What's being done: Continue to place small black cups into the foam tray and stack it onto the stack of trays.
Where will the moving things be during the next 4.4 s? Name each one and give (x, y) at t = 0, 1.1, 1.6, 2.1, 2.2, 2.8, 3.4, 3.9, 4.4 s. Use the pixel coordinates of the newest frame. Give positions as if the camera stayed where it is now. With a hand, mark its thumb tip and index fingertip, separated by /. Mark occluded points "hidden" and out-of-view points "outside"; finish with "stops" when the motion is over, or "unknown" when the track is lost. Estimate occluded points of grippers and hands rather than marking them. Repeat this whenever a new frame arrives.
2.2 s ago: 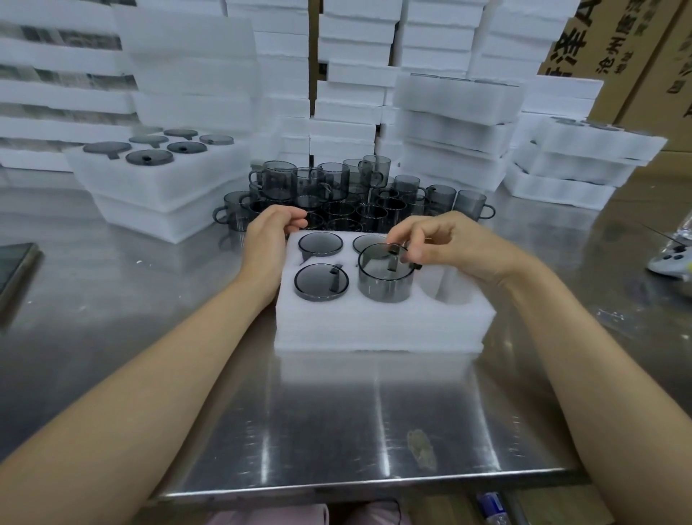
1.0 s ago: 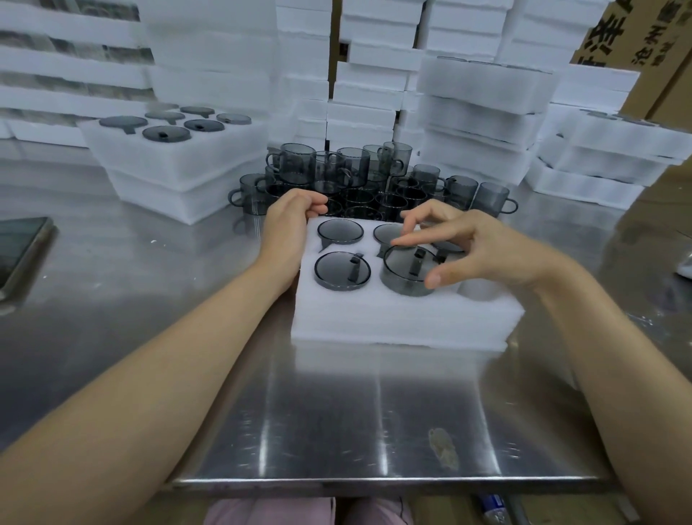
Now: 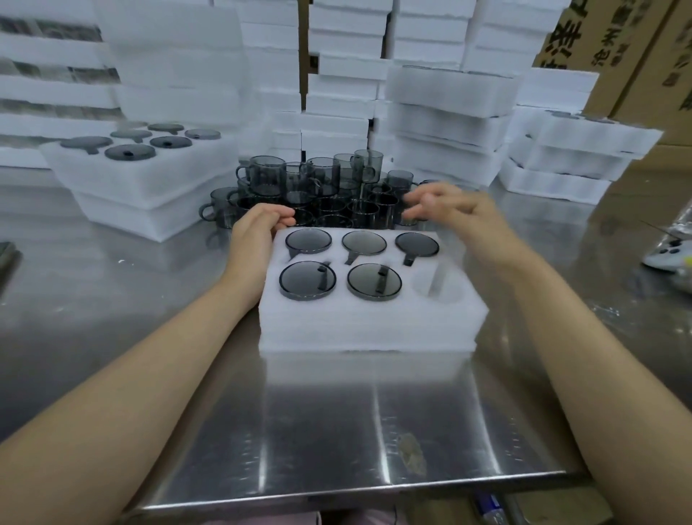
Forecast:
small black glass cup: hidden (476, 191) (463, 178) (433, 259) (432, 262) (441, 272) (438, 278) (439, 282) (441, 285)
left hand: (272, 218)/(291, 212) (280, 214)/(298, 217) (276, 220)/(296, 220) (280, 220)/(298, 221) (279, 219)/(299, 220) (281, 220)/(300, 221) (281, 220)/(300, 221) (280, 222)/(300, 224) (288, 217)/(266, 258)
right hand: (416, 200)/(404, 210) (473, 193)/(477, 198) (475, 175)/(475, 179) (466, 273)/(460, 252) (463, 284)/(458, 247) (463, 298)/(420, 246) (460, 310)/(412, 266) (462, 300)/(416, 273) (432, 274)/(419, 222)

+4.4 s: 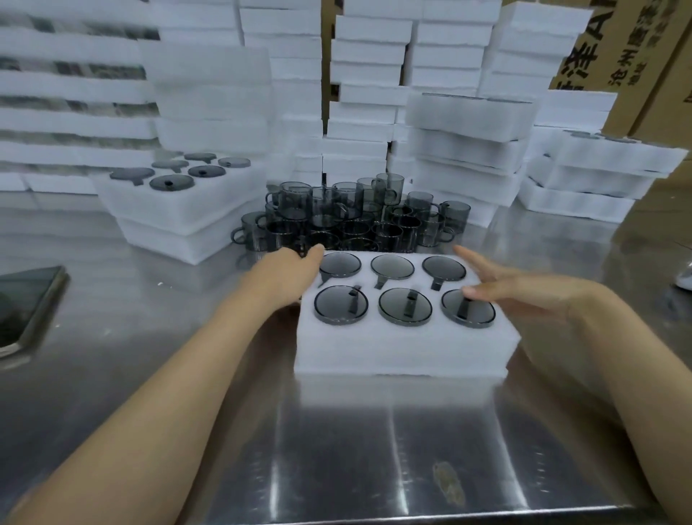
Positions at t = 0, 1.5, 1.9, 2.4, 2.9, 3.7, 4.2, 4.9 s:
white foam tray: (403, 323) (353, 185) (159, 142) (168, 153) (158, 155) stops
small black glass cup: (404, 306) (346, 170) (189, 114) (187, 127) stops
small black glass cup: (468, 308) (411, 152) (227, 111) (218, 123) stops
white foam tray: (205, 65) (205, 65) (205, 65) (205, 65) (205, 65) (205, 65) outside (351, 325)
left hand: (317, 242)/(296, 281) (268, 180)/(289, 181) (116, 102)/(124, 128) (108, 123)/(106, 165) (250, 120)/(242, 93) (252, 157)/(255, 144) (238, 149)/(239, 134) (210, 239)/(234, 234)
right hand: (461, 299)/(443, 245) (481, 209)/(447, 196) (431, 249)/(418, 226) (412, 260)/(393, 244) (339, 134)/(317, 115) (225, 66)/(213, 18) (224, 47)/(222, 25) (370, 371)/(374, 362)

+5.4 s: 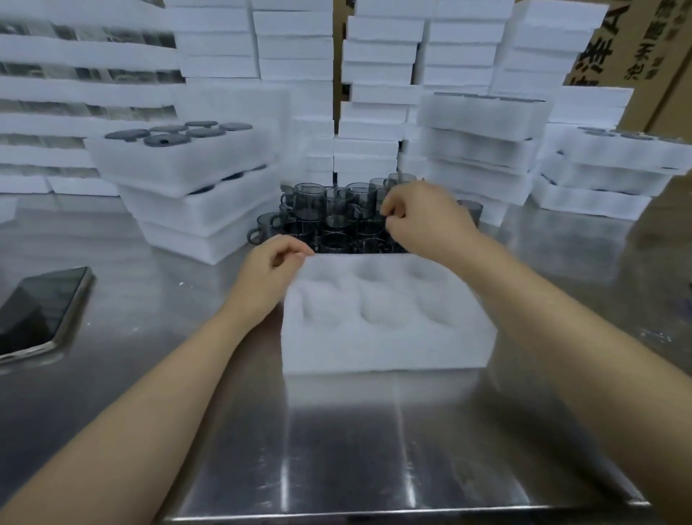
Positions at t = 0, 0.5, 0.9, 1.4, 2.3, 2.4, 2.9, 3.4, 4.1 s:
small black glass cup: (374, 246) (386, 237) (386, 204) (375, 234) (356, 248) (354, 255) (352, 262) (356, 275) (346, 259)
left hand: (298, 253)/(313, 256) (304, 257)/(322, 256) (337, 255)/(332, 275) (333, 254)/(344, 239) (330, 246)/(336, 242) (318, 245)/(331, 239) (315, 250)/(331, 238) (326, 256)/(333, 248) (327, 232)/(335, 227)
right hand: (398, 216)/(385, 214) (399, 235)/(401, 224) (414, 196)/(398, 191) (401, 223)/(381, 212) (355, 248)/(354, 247) (351, 263)/(348, 259) (356, 266)/(352, 272) (369, 286)/(362, 295) (373, 239)/(353, 194)

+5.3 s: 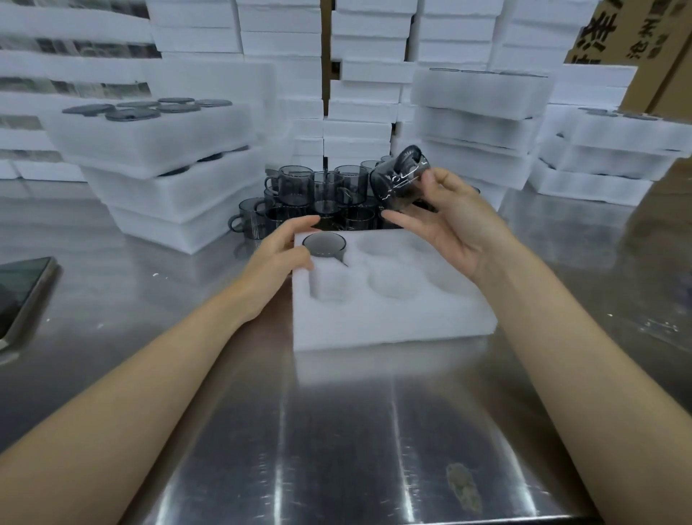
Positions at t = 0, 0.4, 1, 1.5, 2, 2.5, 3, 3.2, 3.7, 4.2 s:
small black glass cup: (398, 176) (412, 198) (374, 230) (365, 246) (364, 246) (373, 244) stops
small black glass cup: (325, 189) (325, 189) (325, 189) (325, 189) (327, 186) (367, 204) (414, 182) (431, 205) (428, 231) (428, 236)
left hand: (309, 265)/(326, 222) (302, 263)/(325, 225) (306, 263)/(325, 221) (307, 217)/(313, 183) (327, 188)/(332, 173) (343, 203)/(359, 196) (326, 211)/(355, 186) (324, 217)/(351, 204) (326, 218)/(350, 213) (327, 219)/(349, 217)
right hand: (417, 177)/(415, 181) (400, 184)/(411, 196) (365, 244)/(363, 208) (356, 254)/(358, 223) (356, 254)/(359, 223) (388, 202)/(388, 153) (425, 173)/(420, 185) (427, 185)/(443, 201) (421, 225)/(414, 200) (419, 231)/(415, 214)

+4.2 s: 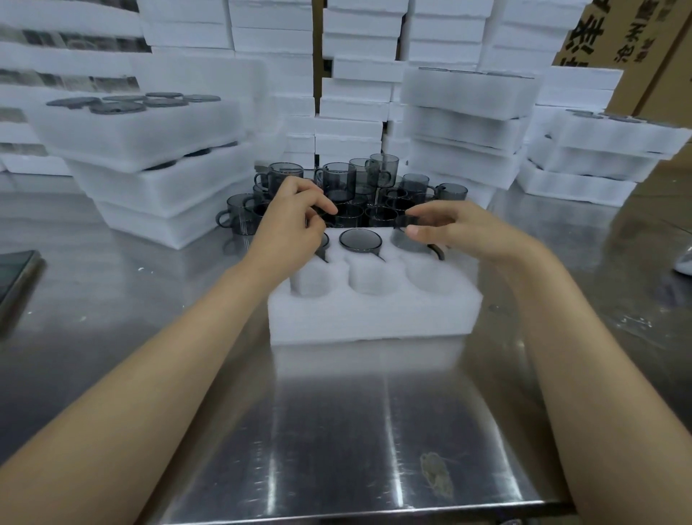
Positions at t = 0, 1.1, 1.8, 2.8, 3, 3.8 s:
small black glass cup: (284, 175) (286, 175) (287, 177) (319, 188) (337, 197) (304, 263)
left hand: (313, 215)/(335, 214) (291, 189)/(286, 172) (304, 194)/(301, 198) (296, 193)/(320, 175) (312, 192)/(333, 178) (263, 221)/(287, 214)
right hand: (403, 228)/(400, 211) (399, 242)/(397, 228) (396, 241)/(396, 228) (359, 220)/(341, 159) (348, 225)/(339, 200) (313, 286)/(317, 261)

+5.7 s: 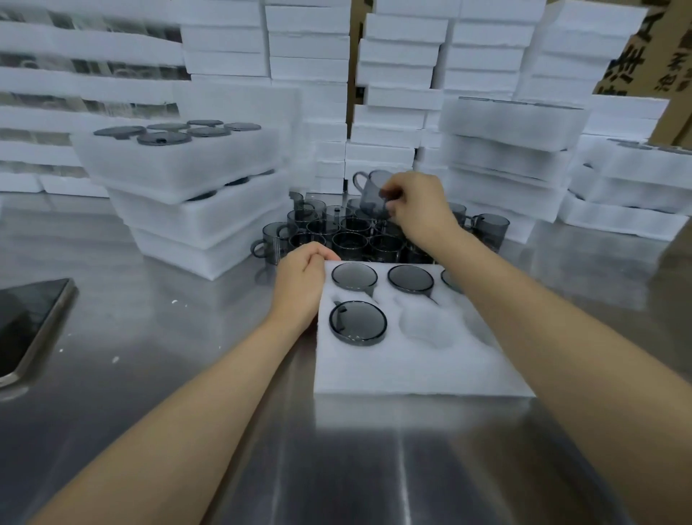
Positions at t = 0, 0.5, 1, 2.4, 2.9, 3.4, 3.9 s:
small black glass cup: (377, 194) (430, 237) (423, 292) (425, 314) (421, 320) (422, 321) (426, 328)
right hand: (396, 201)/(382, 194) (448, 252)/(453, 250) (429, 280)/(422, 267) (436, 343)/(398, 291) (437, 346)/(399, 313) (438, 333)/(404, 318) (390, 199)/(392, 197)

